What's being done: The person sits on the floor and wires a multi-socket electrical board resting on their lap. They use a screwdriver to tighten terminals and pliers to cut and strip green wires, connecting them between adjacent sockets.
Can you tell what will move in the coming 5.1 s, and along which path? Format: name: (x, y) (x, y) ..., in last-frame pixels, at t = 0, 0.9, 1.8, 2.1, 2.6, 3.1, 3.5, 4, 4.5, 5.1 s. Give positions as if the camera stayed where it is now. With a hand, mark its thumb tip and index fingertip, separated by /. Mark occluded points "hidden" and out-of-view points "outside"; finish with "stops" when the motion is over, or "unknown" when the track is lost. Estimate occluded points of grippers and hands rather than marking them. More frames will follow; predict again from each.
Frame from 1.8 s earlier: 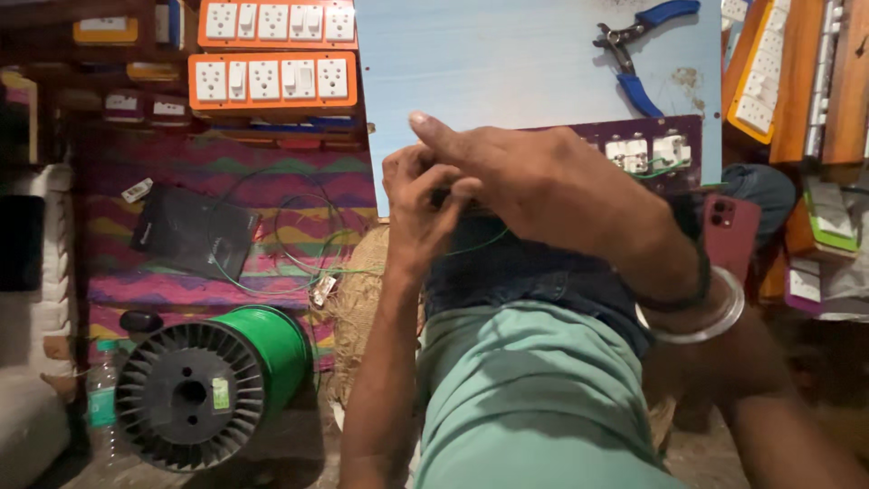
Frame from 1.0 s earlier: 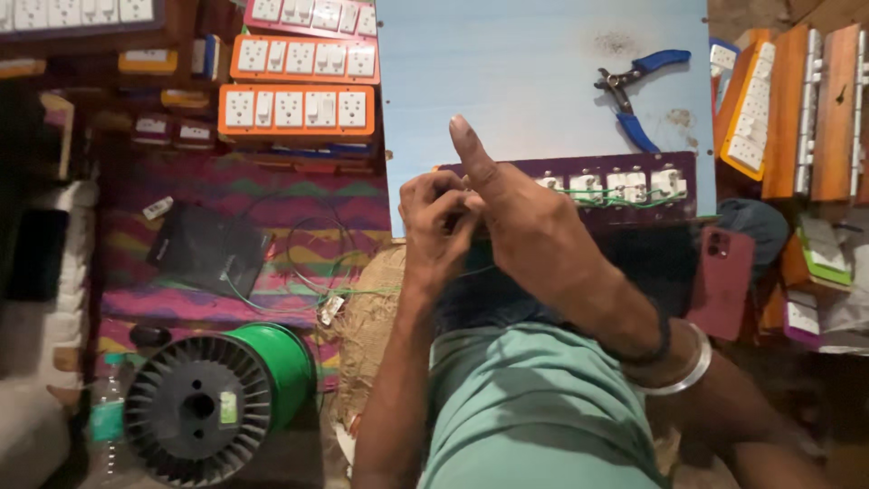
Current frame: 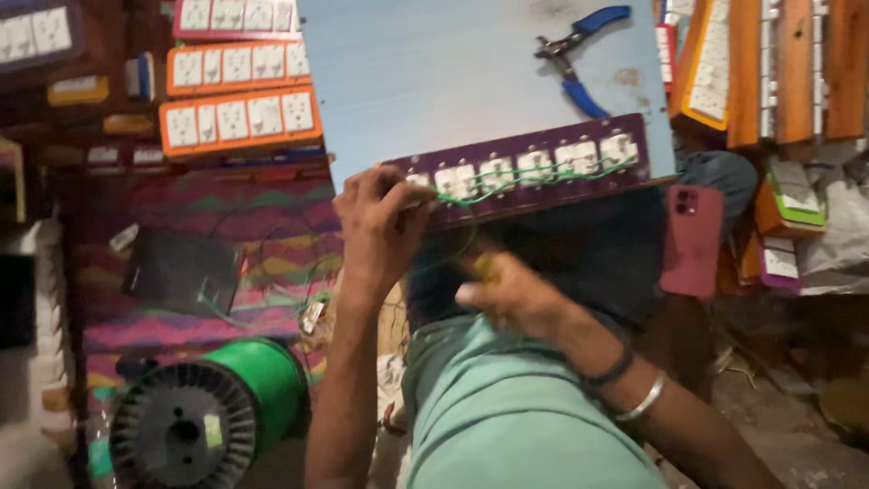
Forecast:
blue-handled pliers: (570, 57) (570, 57) (570, 57) (570, 57) (572, 39) (642, 162) (597, 212) (643, 213) (646, 216) outside
yellow screwdriver: (481, 262) (659, 154) (747, 95) (536, 94) (535, 128) stops
long green wire: (472, 234) (558, 309) (564, 296) (566, 291) (570, 284) (550, 255) (515, 256) (498, 302) (510, 308) (510, 308)
short green wire piece: hidden hidden hidden hidden hidden hidden hidden hidden (489, 134) (440, 113)
left hand: (433, 206)/(429, 195) (597, 70)/(561, 88) (556, 179)/(557, 160) (562, 175)/(563, 156) (551, 170)/(555, 163) (539, 161)/(535, 151) (548, 179)/(540, 163) (540, 185)/(543, 167) (560, 195)/(520, 205) (498, 149)/(495, 133)
right hand: (467, 293)/(455, 265) (611, 164)/(611, 155) (657, 111)/(673, 78) (532, 84)/(536, 62) (550, 105)/outside (621, 197)/(612, 142) (560, 237)/(545, 203) (567, 238)/(580, 163) (577, 233)/(578, 189) (513, 68)/(509, 8)

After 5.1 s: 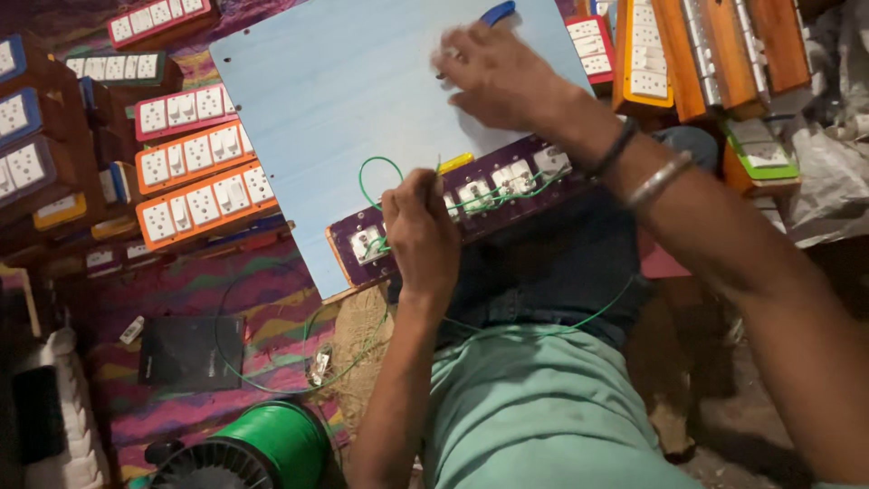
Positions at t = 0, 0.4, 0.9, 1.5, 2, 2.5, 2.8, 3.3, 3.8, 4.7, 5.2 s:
blue-handled pliers: (481, 33) (499, 92) stops
yellow screwdriver: (454, 163) (457, 126) (554, 102) (556, 103) (557, 101) (557, 103) (560, 104) (560, 98) (553, 100) (573, 112) (520, 178)
short green wire piece: (373, 160) (371, 162) (390, 159) (395, 154) (394, 154) (391, 153) (397, 144) (394, 160) (385, 159) (392, 162) (389, 167)
left hand: (438, 181)/(429, 168) (449, 184)/(447, 177) (482, 193)/(489, 185) (498, 196)/(490, 186) (491, 185)/(488, 181) (489, 190)/(486, 169) (491, 196)/(489, 177) (484, 200)/(485, 181) (489, 184)/(488, 175) (496, 186)/(494, 180) (514, 182)/(484, 183)
right hand: (440, 100)/(422, 47) (484, 126)/(489, 118) (567, 96)/(563, 89) (560, 102)/(561, 95) (557, 102)/(559, 95) (556, 104)/(555, 97) (556, 104)/(555, 97) (555, 101)/(556, 93) (555, 103)/(557, 93) (592, 98)/(594, 93) (565, 153)/(573, 130)

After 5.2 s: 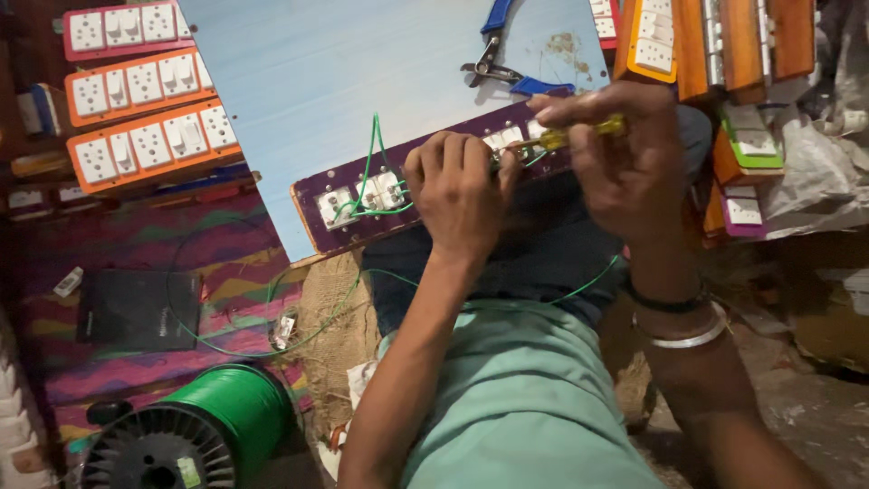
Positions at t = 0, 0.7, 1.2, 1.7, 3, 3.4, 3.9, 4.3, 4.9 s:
yellow screwdriver: (563, 136) (507, 152) (496, 150) (500, 134) (506, 117) (510, 135) (553, 46) (477, 116) (477, 116)
purple socket panel: (440, 174) (440, 174) (440, 174) (440, 174) (440, 174) (440, 174) (440, 174) (454, 162) (572, 187)
short green wire piece: (376, 125) (372, 117) (373, 122) (378, 119) (375, 117) (377, 119) (382, 115) (382, 115) (428, 202)
left hand: (510, 152)/(477, 152) (500, 151)/(477, 150) (504, 152)/(480, 150) (502, 152)/(482, 152) (498, 147)/(481, 148) (498, 145)/(481, 148) (503, 222)/(457, 207) (397, 248)/(332, 140) (496, 297)/(366, 220)
right hand: (576, 122)/(591, 95) (511, 156)/(498, 106) (510, 145)/(453, 97) (503, 159)/(482, 65) (516, 114)/(496, 39) (520, 136)/(502, 116) (570, 23)/(560, 22) (536, 55)/(547, 18) (613, 279)/(556, 168)

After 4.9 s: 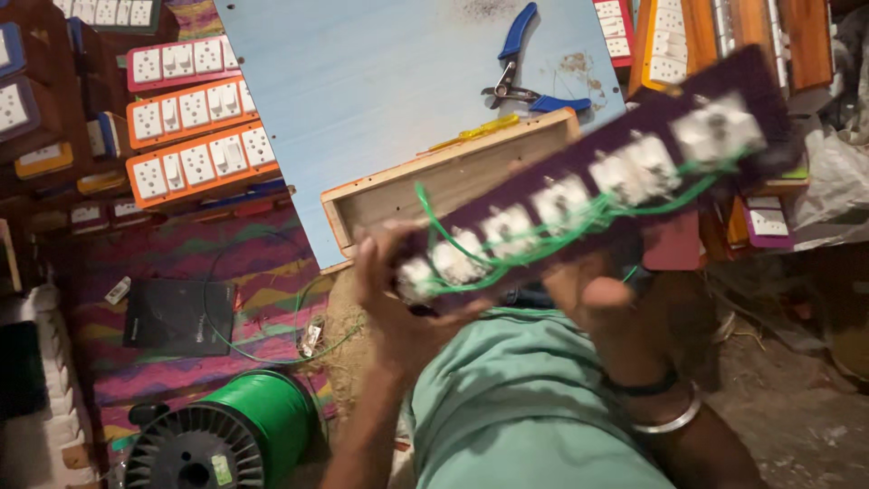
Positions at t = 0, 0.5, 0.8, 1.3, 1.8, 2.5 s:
purple socket panel: (577, 197) (600, 200) (587, 223) (646, 213) (540, 477) (533, 476)
short green wire piece: (432, 215) (455, 315) (429, 337) (498, 380) hidden hidden
left hand: (502, 307)/(374, 233) (443, 354)/(435, 347) (398, 360)/(425, 373) (528, 416)/(519, 368) (550, 415)/(535, 376) (494, 340)/(500, 315)
right hand: (614, 288)/(558, 179) (667, 230)/(527, 195) (663, 245)/(509, 215) (711, 261)/(623, 184) (797, 488)/outside (844, 477)/outside

